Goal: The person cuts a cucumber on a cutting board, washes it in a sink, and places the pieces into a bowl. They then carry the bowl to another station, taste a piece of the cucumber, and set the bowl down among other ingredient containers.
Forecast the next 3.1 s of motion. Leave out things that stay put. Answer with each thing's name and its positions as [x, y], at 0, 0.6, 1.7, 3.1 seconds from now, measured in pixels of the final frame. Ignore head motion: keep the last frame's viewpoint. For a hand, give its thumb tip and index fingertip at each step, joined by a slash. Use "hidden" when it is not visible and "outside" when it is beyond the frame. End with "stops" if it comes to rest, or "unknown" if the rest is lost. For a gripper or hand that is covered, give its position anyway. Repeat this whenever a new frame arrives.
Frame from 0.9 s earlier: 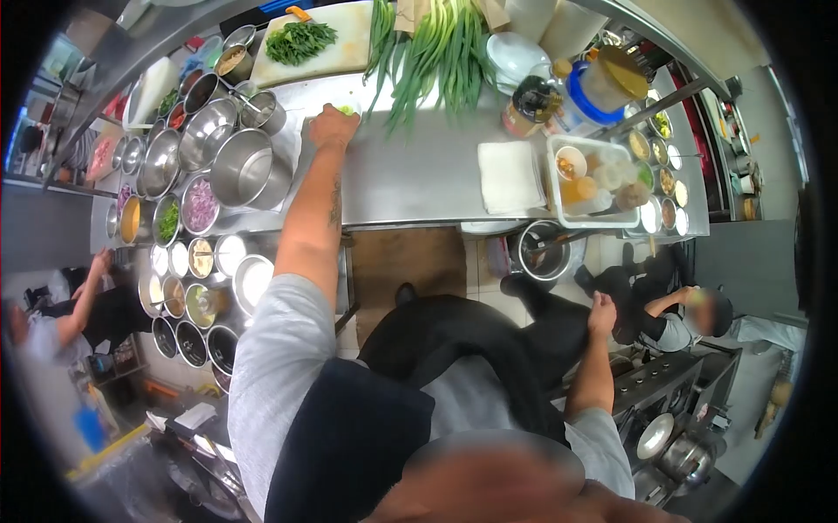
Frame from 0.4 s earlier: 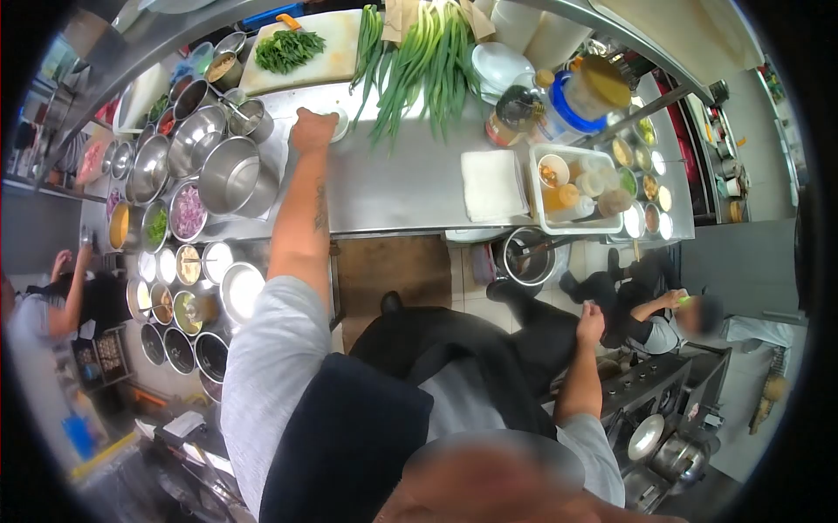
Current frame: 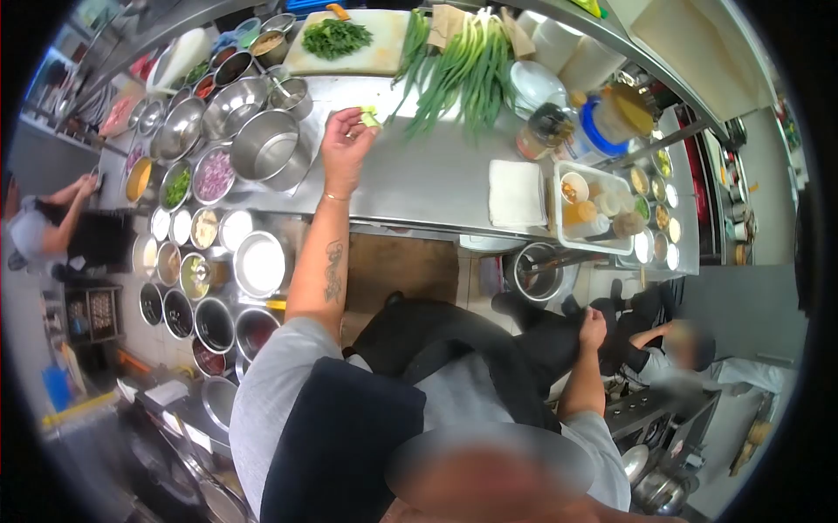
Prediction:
pale green cucumber slice: [369, 119] [328, 204] [357, 470] hidden
left hand: [372, 129]/[359, 112] [294, 222]/[313, 174] [314, 469]/[364, 451] outside
right hand: [590, 307]/[591, 311] [580, 289]/[583, 290] stops

